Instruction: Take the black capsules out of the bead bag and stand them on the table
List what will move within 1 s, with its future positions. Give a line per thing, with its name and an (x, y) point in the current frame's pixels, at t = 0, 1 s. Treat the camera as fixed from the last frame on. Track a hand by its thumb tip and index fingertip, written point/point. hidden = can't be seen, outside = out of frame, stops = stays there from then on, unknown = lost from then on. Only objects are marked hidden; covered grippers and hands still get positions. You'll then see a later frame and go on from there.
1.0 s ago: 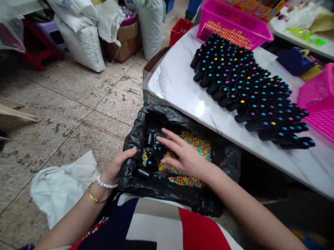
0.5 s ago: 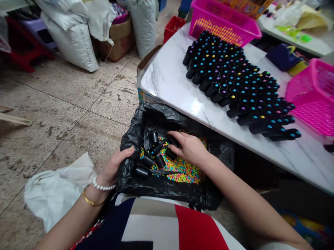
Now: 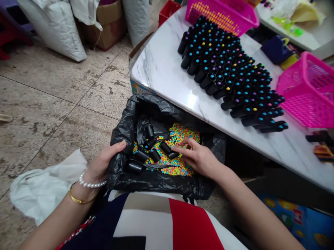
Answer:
black capsule: (165, 148) (164, 158)
right hand: (184, 156)/(173, 148) (172, 159)/(163, 154)

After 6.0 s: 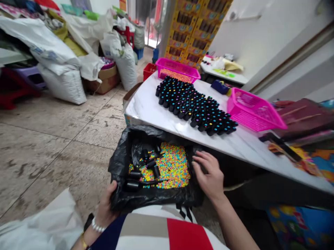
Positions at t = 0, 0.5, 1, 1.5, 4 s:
black capsule: (156, 172) (164, 162) (167, 172) hidden hidden
left hand: (118, 182)/(124, 181) (116, 181)/(125, 177) (116, 181)/(124, 178) (116, 181)/(125, 175) (120, 172)/(123, 173)
right hand: (196, 163)/(194, 158) (167, 165)/(161, 160) (168, 176)/(165, 168) (181, 166)/(175, 166) (226, 150)/(225, 149)

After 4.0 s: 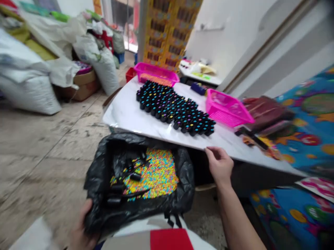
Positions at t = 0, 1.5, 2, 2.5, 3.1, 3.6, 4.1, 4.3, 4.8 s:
black capsule: (130, 165) (164, 173) (218, 135) hidden hidden hidden hidden hidden hidden
black capsule: (136, 177) (136, 177) (136, 177) (136, 177) (145, 174) (156, 186) (164, 184) (167, 183) (166, 179)
left hand: (97, 193)/(101, 193) (89, 203)/(96, 198) unknown
right hand: (206, 149)/(206, 148) (163, 180)/(159, 171) (217, 137)/(219, 135) (208, 148)/(207, 142) (148, 173)/(138, 171) (157, 188)/(149, 184) (166, 184)/(157, 185) (168, 182)/(160, 179) (168, 182)/(163, 173)

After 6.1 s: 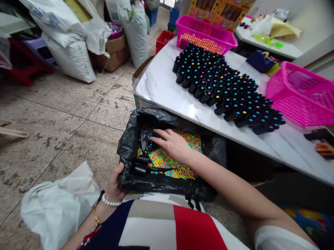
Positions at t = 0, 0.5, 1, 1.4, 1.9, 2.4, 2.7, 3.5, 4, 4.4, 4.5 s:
box lined with black bag of beads: (170, 154) (167, 152) (167, 152) (167, 154) (161, 158) (170, 154) (173, 155) (170, 152) stops
black capsule: (153, 141) (169, 154) (190, 170) (190, 164) (278, 140) (277, 132) stops
black capsule: (142, 160) (142, 160) (142, 160) (142, 160) (142, 160) (142, 160) (142, 160) (177, 168) (176, 168) (182, 163) (183, 162)
right hand: (159, 144)/(152, 137) (186, 163)/(178, 158) (193, 173)/(185, 164) (192, 170)/(186, 159) (273, 142)/(281, 136) (274, 147)/(280, 141) (158, 164)/(150, 161) (180, 166)/(172, 165) (178, 167)/(169, 165) (184, 166)/(177, 158) (184, 165)/(177, 158)

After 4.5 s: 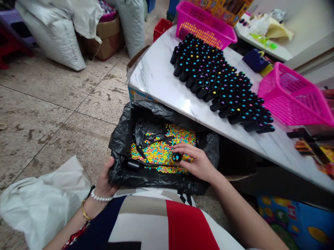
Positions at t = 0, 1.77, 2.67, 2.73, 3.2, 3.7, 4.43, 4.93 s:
black capsule: (177, 157) (264, 134) (264, 134) (264, 134) (264, 134) (264, 134) (264, 134) hidden
black capsule: (133, 165) (133, 165) (130, 164) (133, 166) (161, 160) (189, 154) (182, 150) (292, 142)
right hand: (178, 160)/(172, 153) (267, 140)/(287, 139) (134, 170)/(130, 165) (139, 170)/(130, 166) (183, 158)/(174, 157) (188, 157)/(184, 150) (184, 157)/(183, 147) (282, 144)/(285, 139)

